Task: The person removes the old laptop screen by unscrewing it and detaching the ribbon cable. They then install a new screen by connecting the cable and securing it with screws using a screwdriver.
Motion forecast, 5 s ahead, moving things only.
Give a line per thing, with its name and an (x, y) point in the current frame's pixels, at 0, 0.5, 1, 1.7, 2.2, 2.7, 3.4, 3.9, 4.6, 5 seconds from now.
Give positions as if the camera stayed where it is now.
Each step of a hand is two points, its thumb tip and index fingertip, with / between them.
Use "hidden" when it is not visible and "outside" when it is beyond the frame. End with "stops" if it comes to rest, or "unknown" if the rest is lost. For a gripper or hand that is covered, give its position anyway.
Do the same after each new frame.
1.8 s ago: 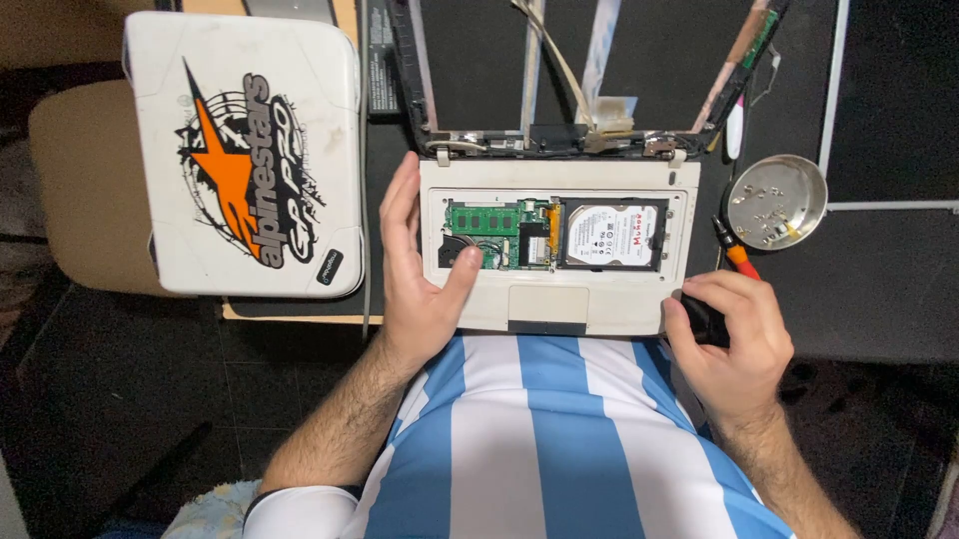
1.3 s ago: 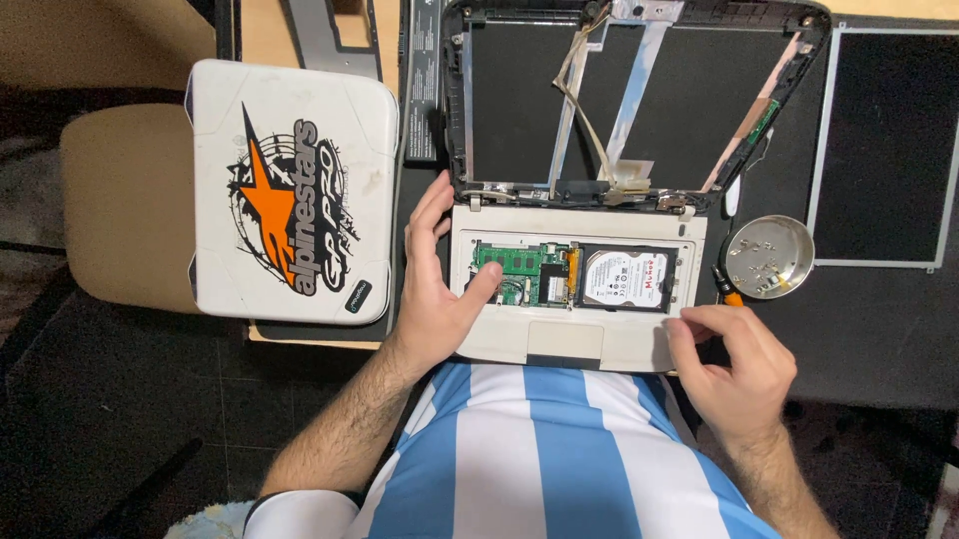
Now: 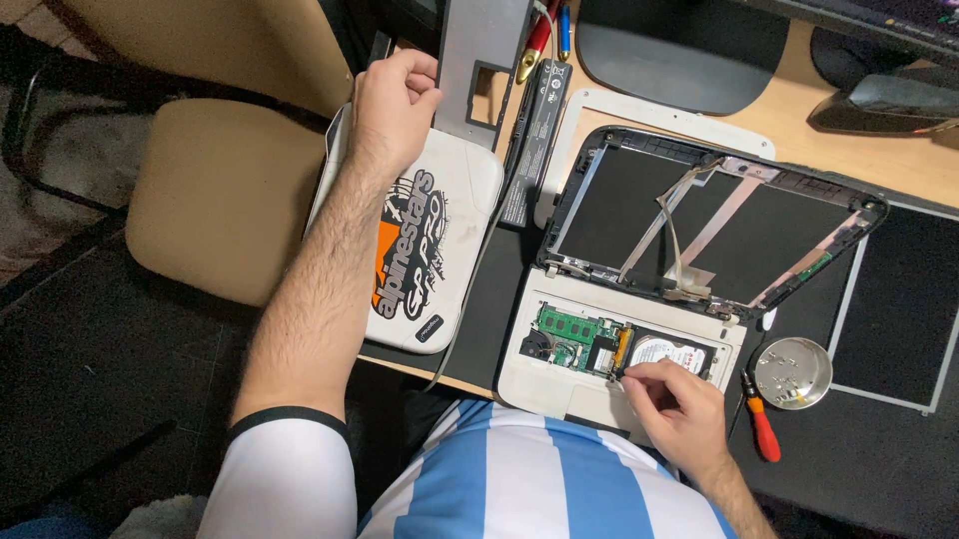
grey metal cover plate: (479, 52) (502, 31) (556, 352) (601, 378) (634, 354) (638, 353) (634, 350) (613, 336) (618, 334) (621, 331)
orange-red screwdriver: (761, 422) (761, 422) (761, 422) (761, 422) (761, 422) (761, 422) (761, 422) (769, 410) (822, 456) (894, 427)
left hand: (431, 92)/(440, 77) (431, 52)/(439, 47) (520, 371)/(519, 382) (533, 343)/(519, 315) (569, 314)/(570, 313) (571, 314)/(579, 307) (574, 314)/(581, 295) (688, 405)/(708, 379) (698, 386)/(710, 372) (702, 379)/(712, 371)
right hand: (629, 381)/(629, 379) (631, 380)/(628, 379) (640, 423)/(649, 373) (684, 424)/(729, 393) (701, 403)/(692, 399) (700, 403)/(689, 401) (693, 420)/(694, 407) (744, 432)/(752, 422) (816, 452)/(839, 459) (937, 442)/(900, 424)

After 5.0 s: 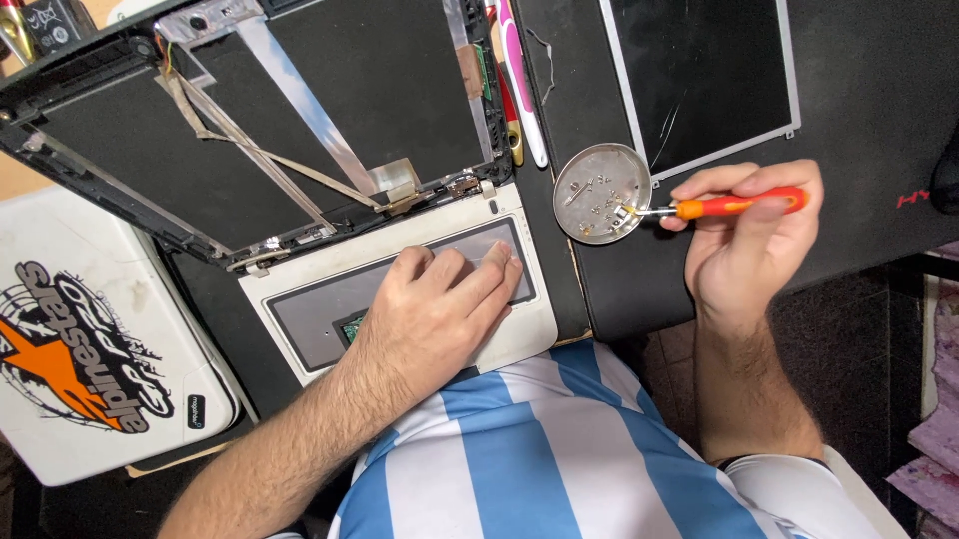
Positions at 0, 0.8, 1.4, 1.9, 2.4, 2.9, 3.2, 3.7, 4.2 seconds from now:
orange-red screwdriver: (727, 207) (698, 199) (686, 205) (680, 204) (683, 201) (696, 200) (710, 187) (709, 193) (690, 204)
left hand: (504, 278)/(510, 262) (500, 275)/(515, 251) (495, 276)/(510, 267) (487, 275)/(510, 264) (480, 275)/(507, 264) (485, 280)/(509, 267) (484, 280)/(508, 268) (502, 278)/(508, 277) (576, 250)/(577, 208)
right hand: (782, 196)/(751, 184) (668, 192)/(724, 190) (650, 194)/(703, 195) (644, 192)/(697, 195) (650, 190)/(701, 191) (662, 189)/(719, 186) (683, 175)/(741, 173) (680, 178)/(738, 176) (664, 193)/(720, 182)

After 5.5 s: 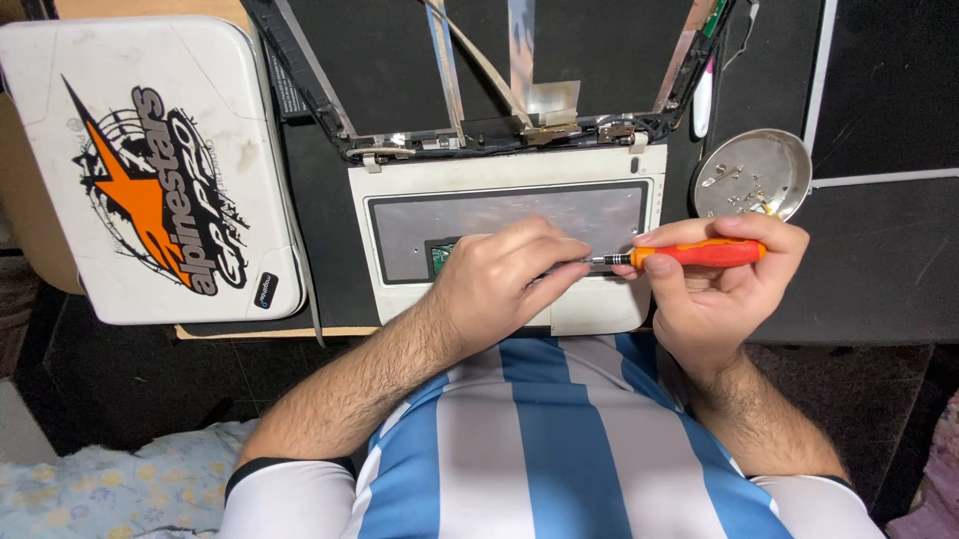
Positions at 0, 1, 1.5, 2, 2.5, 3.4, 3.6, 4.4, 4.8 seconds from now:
grey metal cover plate: (506, 214) (506, 214) (488, 220) stops
orange-red screwdriver: (689, 255) (697, 266) (724, 249) (711, 244) (700, 245) (670, 244) (663, 240) (663, 235) (646, 232)
left hand: (584, 268)/(587, 251) (582, 263)/(583, 239) (612, 244)/(626, 240) (609, 239)/(621, 237) (609, 241)/(630, 231) (607, 246)/(617, 238) (607, 251)/(621, 237) (614, 253)/(624, 236) (622, 249)/(616, 242)
right hand: (655, 252)/(728, 233) (658, 273)/(760, 231) (690, 251)/(784, 249) (682, 247)/(764, 247) (675, 247)/(748, 241) (701, 252)/(749, 277) (656, 267)/(750, 281) (655, 245)/(740, 267) (726, 241)/(703, 260)

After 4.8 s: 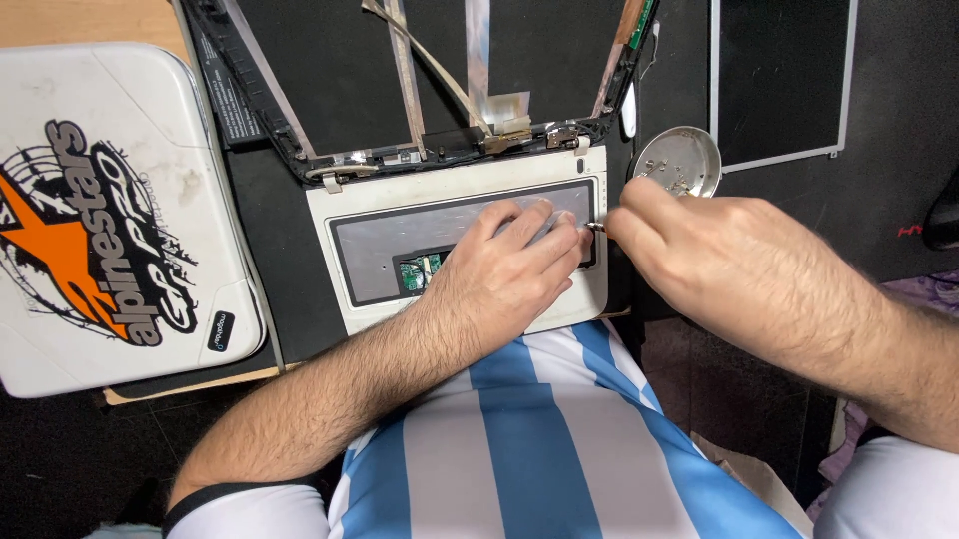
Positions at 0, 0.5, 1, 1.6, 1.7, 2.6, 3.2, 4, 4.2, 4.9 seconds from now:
white netbook with empty lid: (457, 166) (457, 166) (457, 166) (457, 178) (457, 178) (508, 355) (510, 347) (523, 351) (526, 353) (512, 352)
grey metal cover plate: (447, 232) (447, 235) (542, 432) stops
orange-red screwdriver: (602, 226) (594, 228) (686, 276) (804, 233) stops
LCD screen panel: (781, 78) (781, 78) (781, 78) (781, 78) (781, 78) (781, 78) (781, 78) (797, 20) (794, 22) (746, 189)
left hand: (581, 244)/(574, 239) (576, 252)/(571, 253) (342, 219)/(277, 169) (243, 131)/(241, 82) (235, 133)/(238, 91) (337, 306)/(358, 314) (449, 249)/(426, 179) (448, 252)/(425, 201) (439, 252)/(422, 213) (377, 304)/(324, 242)
right hand: (667, 227)/(651, 246) (652, 234)/(641, 252) (671, 272)/(676, 260) (662, 277)/(679, 261) (597, 316)/(607, 274) outside/(671, 449) (700, 476)/(657, 414) (708, 100)/(825, 14) (713, 92)/(826, 6) (752, 343)/(805, 179)

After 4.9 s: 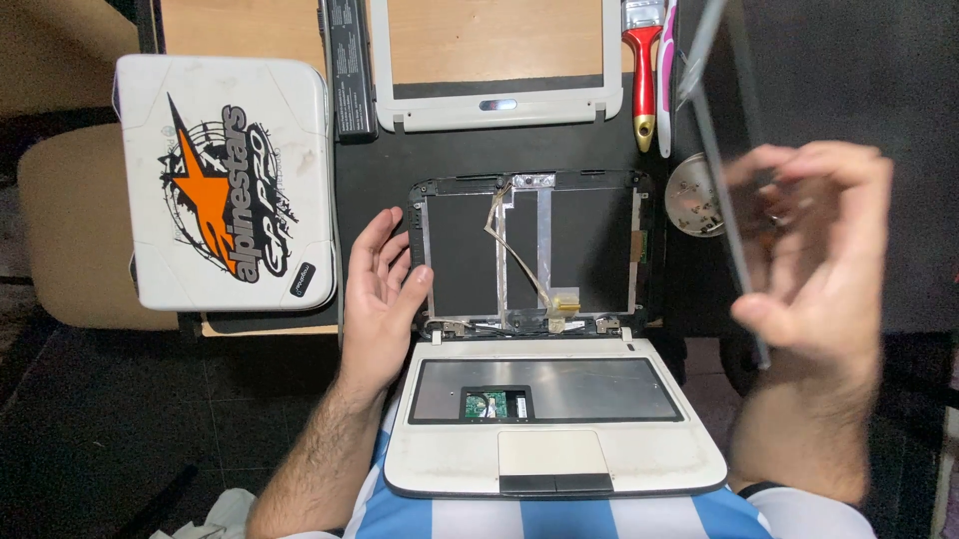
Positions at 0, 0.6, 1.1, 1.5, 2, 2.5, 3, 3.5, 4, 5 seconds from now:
white netbook with empty lid: (533, 335) (533, 356) (537, 286) (514, 133) (517, 268) stops
LCD screen panel: (734, 172) (657, 251) (602, 254) (546, 256) (558, 301) (541, 345) (535, 336) (540, 363) (535, 349) (540, 354)
display ribbon cable: (518, 262) (518, 262) (518, 262) (518, 262) (518, 262) (518, 262) (518, 262) (518, 262) (518, 262) (522, 213)
left hand: (423, 270)/(390, 217) (416, 266)/(436, 239) (402, 198)/(419, 161) (374, 208)/(380, 163) (412, 320)/(414, 323) (435, 323)/(444, 308) (412, 327)/(434, 319) (410, 356)/(433, 353) (402, 366)/(440, 349) (517, 461)/(526, 322)
right hand: (742, 310)/(795, 174) (701, 417)/(728, 265) (612, 388)/(681, 283) (568, 334)/(578, 290) (611, 348)/(705, 253) (642, 352)/(635, 332) (633, 362)/(644, 340) (656, 390)/(650, 369) (661, 381)/(641, 364) (585, 278)/(582, 252)

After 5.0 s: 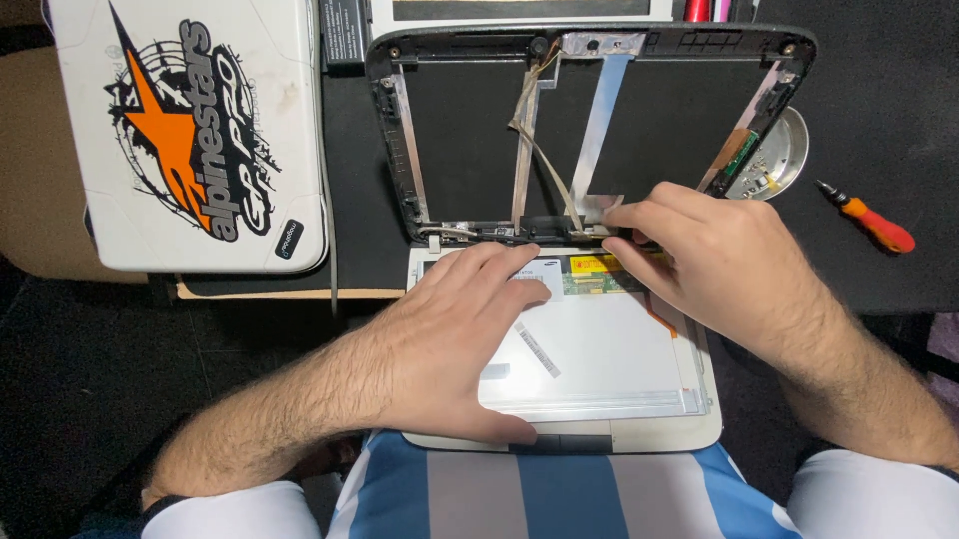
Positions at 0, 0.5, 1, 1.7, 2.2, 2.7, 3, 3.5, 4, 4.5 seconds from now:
LCD screen panel: (560, 332) (556, 337) (552, 337) (552, 343) (551, 343) (544, 300) (542, 297) stops
display ribbon cable: (547, 168) (530, 180) (534, 175) (517, 172) (508, 169) (492, 158) (500, 156) (497, 150) (476, 145) (506, 129)
left hand: (528, 443)/(544, 294) (522, 444)/(535, 310) (519, 453)/(521, 323) (515, 451)/(524, 329) (511, 450)/(522, 336) (512, 399)/(518, 292) (514, 395)/(519, 290) (517, 385)/(527, 282) (542, 345)/(536, 272) (553, 252)/(544, 254)
right hand: (613, 246)/(612, 216) (601, 259)/(602, 260) (594, 275)/(596, 275) (585, 254)/(582, 258) (600, 249)/(592, 246) (580, 231)/(588, 228) (591, 221)/(582, 213) (607, 224)/(604, 215) (584, 222)/(583, 218) (570, 242)/(582, 211)

